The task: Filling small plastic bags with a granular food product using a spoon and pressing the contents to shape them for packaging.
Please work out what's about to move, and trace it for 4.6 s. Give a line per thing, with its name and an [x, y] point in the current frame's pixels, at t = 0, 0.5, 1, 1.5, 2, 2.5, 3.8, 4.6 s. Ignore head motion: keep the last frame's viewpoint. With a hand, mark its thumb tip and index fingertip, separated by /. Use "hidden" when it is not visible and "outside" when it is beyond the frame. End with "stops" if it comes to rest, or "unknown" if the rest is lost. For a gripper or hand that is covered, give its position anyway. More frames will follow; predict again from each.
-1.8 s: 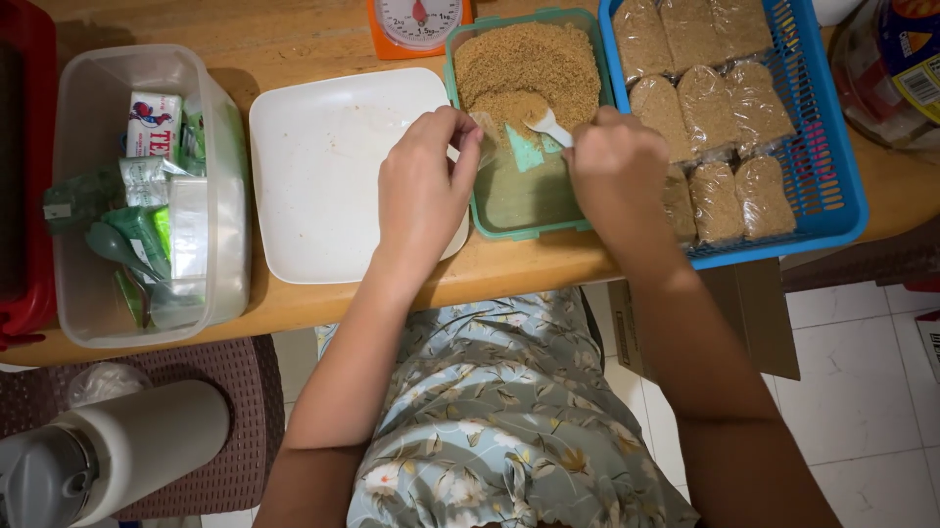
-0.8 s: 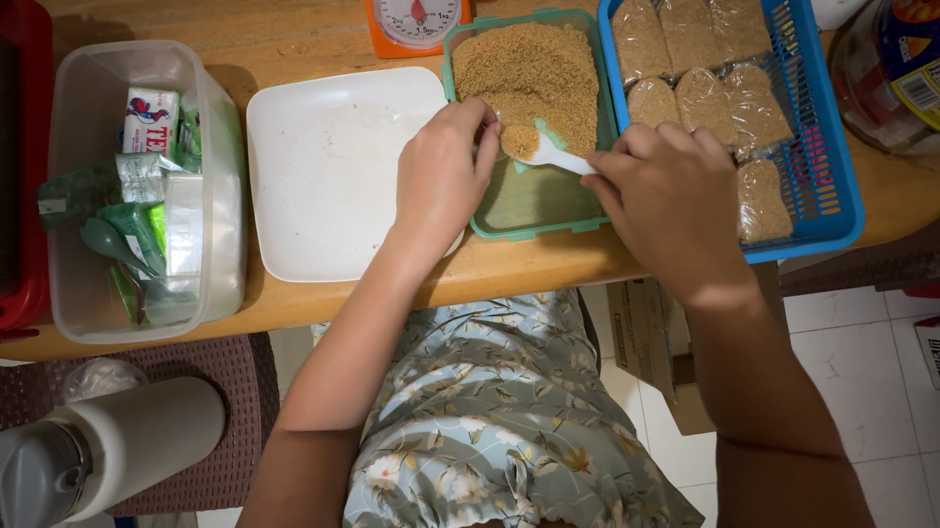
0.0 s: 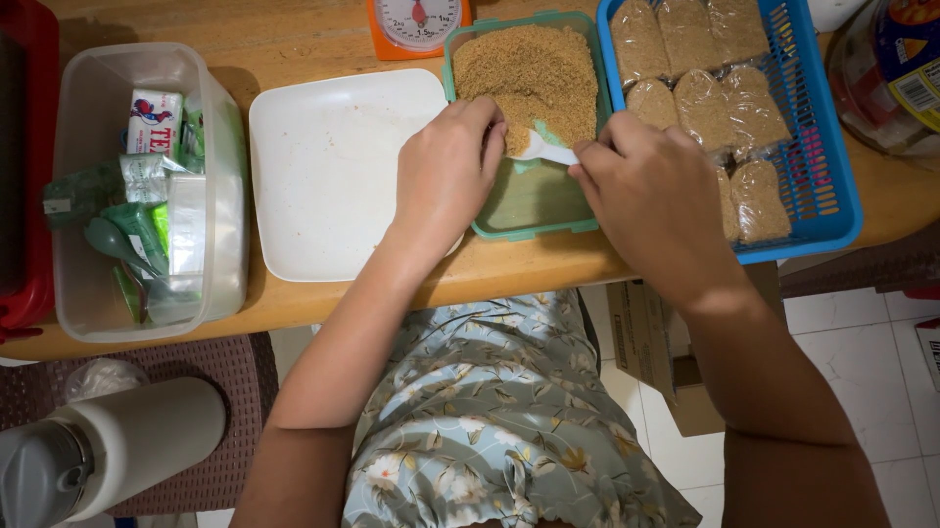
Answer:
white plastic spoon: [545, 150] [545, 159] [529, 147] [492, 118] [554, 94] [526, 193] [537, 131] [515, 137]
small clear plastic bag: [498, 144] [508, 148] [502, 145] [481, 127] [466, 115] stops
left hand: [499, 126]/[498, 131] [505, 126]/[502, 133] [497, 124]/[488, 129] [473, 107]/[459, 117] [445, 99]/[439, 109] [442, 101]/[440, 111] [448, 110]/[444, 121] [452, 107]/[448, 120]
right hand: [581, 166]/[589, 162] [569, 173]/[574, 160] [562, 128]/[572, 154] [502, 95]/[524, 121] [584, 84]/[598, 76] [557, 190]/[555, 184] [558, 134]/[569, 142] [532, 170]/[550, 167]

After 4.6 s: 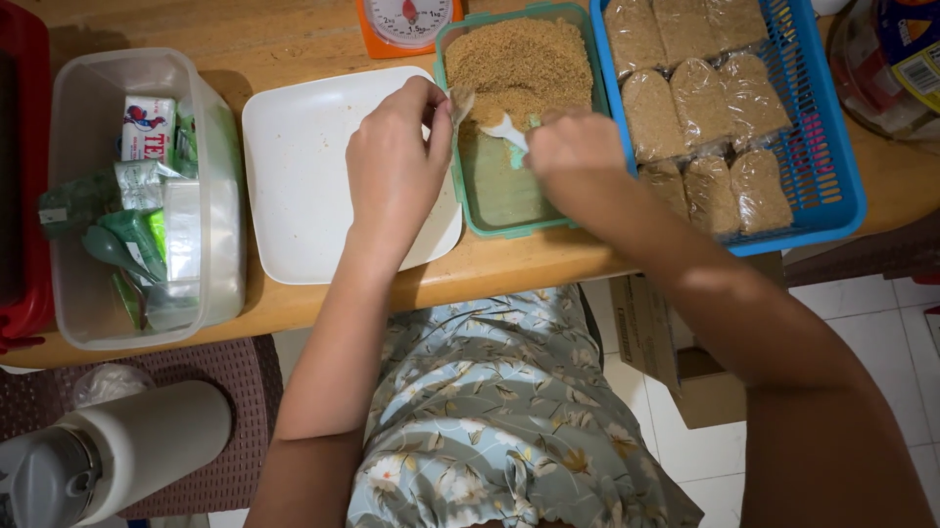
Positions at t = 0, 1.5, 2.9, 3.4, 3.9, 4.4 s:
white plastic spoon: [510, 133] [498, 157] [532, 128] [524, 126] [525, 132] [501, 111]
small clear plastic bag: [458, 114] [462, 114] [473, 123] [474, 124] [482, 127] [471, 127]
left hand: [441, 106]/[438, 119] [448, 107]/[443, 119] [469, 113]/[462, 122] [469, 113]/[465, 118] [479, 113]/[472, 119] [467, 112]/[462, 120]
right hand: [527, 166]/[546, 163] [509, 172]/[530, 182] [569, 162]/[579, 152] [568, 148]/[582, 153] [563, 153]/[579, 159] [541, 87]/[551, 95]

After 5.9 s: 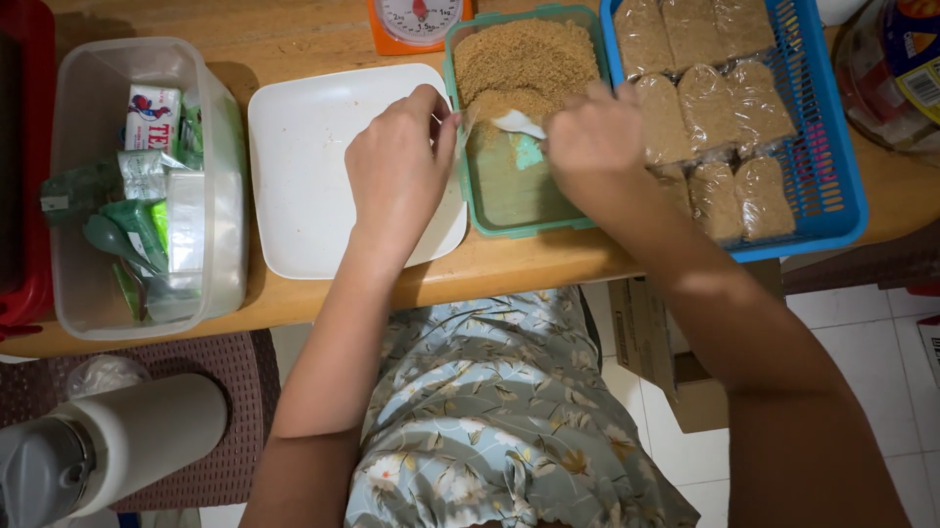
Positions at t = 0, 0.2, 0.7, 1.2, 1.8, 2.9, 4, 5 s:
white plastic spoon: [524, 126] [504, 120] [503, 154] [508, 124] [542, 127] [513, 127] [589, 174] [554, 135]
left hand: [452, 118]/[438, 127] [446, 122]/[438, 124] [451, 121]/[447, 125] [450, 134]/[437, 111] [457, 115]/[455, 125] [472, 111]/[474, 115] [449, 107]/[449, 117] [451, 108]/[449, 119]
right hand: [557, 139]/[562, 147] [548, 147]/[539, 141] [521, 170]/[534, 176] [529, 153]/[541, 142] [566, 158]/[573, 137] [538, 142]/[550, 125] [624, 196]/[625, 219] [571, 147]/[590, 147]

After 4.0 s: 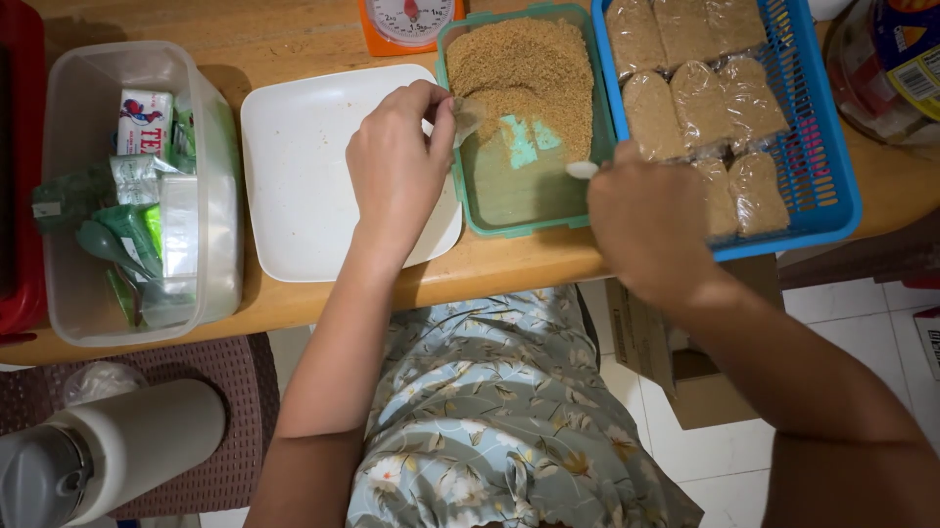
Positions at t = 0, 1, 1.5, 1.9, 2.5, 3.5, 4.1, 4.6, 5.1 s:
white plastic spoon: [586, 170] [550, 132] [547, 123] [518, 128] [467, 108] [581, 139] [546, 114] [549, 114] [546, 124]
right hand: [620, 192]/[622, 215] [568, 143]/[586, 144] [574, 148]/[584, 138] [552, 144]/[556, 132] [498, 79]/[500, 88] [617, 154]/[615, 188] [579, 96]/[590, 138] [605, 131]/[592, 138] [573, 145]/[581, 147]

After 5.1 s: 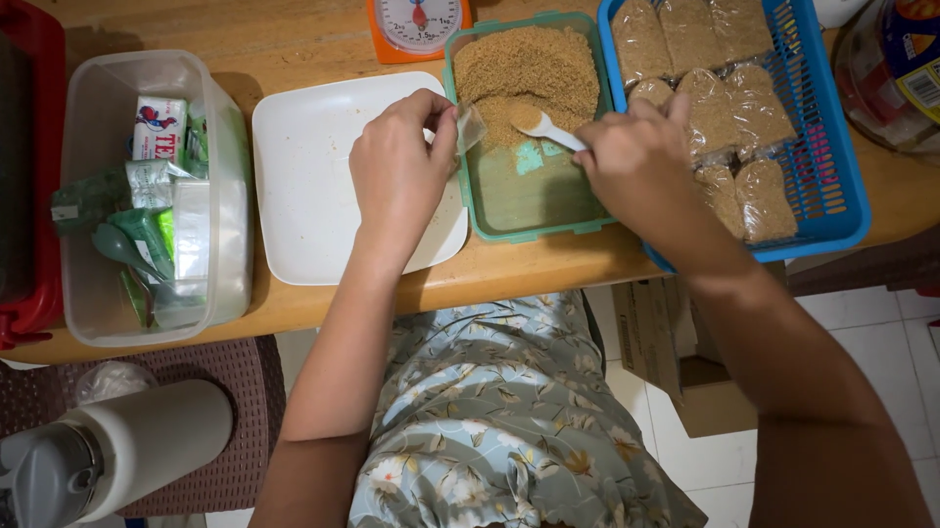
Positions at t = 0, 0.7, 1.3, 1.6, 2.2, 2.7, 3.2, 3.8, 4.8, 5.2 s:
white plastic spoon: [551, 131] [520, 133] [463, 122] [496, 98] [521, 129] [515, 131] [538, 128] [509, 141] [543, 148] [501, 146]
small clear plastic bag: [466, 132] [463, 139] [456, 140] [450, 142] [456, 141] [458, 142] [463, 142] [458, 147] [452, 148] [449, 148]
right hand: [577, 152]/[586, 153] [561, 154]/[562, 136] [493, 100]/[486, 93] [548, 87]/[540, 78] [545, 146]/[554, 144] [547, 156]/[550, 151] [564, 158]/[570, 146] [552, 164]/[562, 156] [572, 157]/[581, 154] [521, 160]/[525, 160]

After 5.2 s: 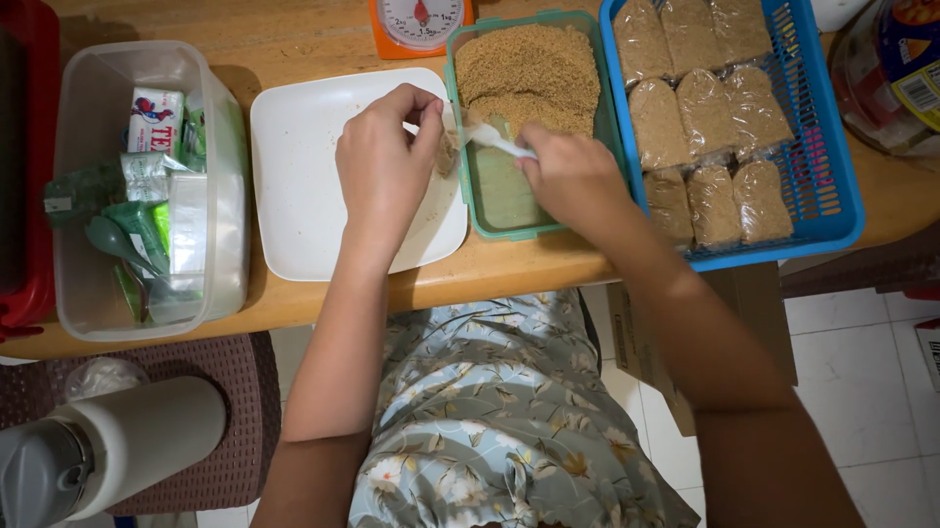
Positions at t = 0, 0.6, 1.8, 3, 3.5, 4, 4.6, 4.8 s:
white plastic spoon: [501, 144] [520, 122] [517, 121] [513, 135] [529, 114] [544, 93] [500, 120] [516, 118]
left hand: [433, 108]/[436, 123] [436, 107]/[437, 124] [444, 113]/[446, 128] [450, 110]/[457, 124] [429, 112]/[434, 124] stops
right hand: [521, 157]/[525, 158] [542, 146]/[541, 133] [562, 146]/[548, 140] [556, 151]/[554, 147] [476, 108]/[469, 108] [580, 90]/[592, 87] [520, 138]/[515, 122] [537, 139]/[528, 122]

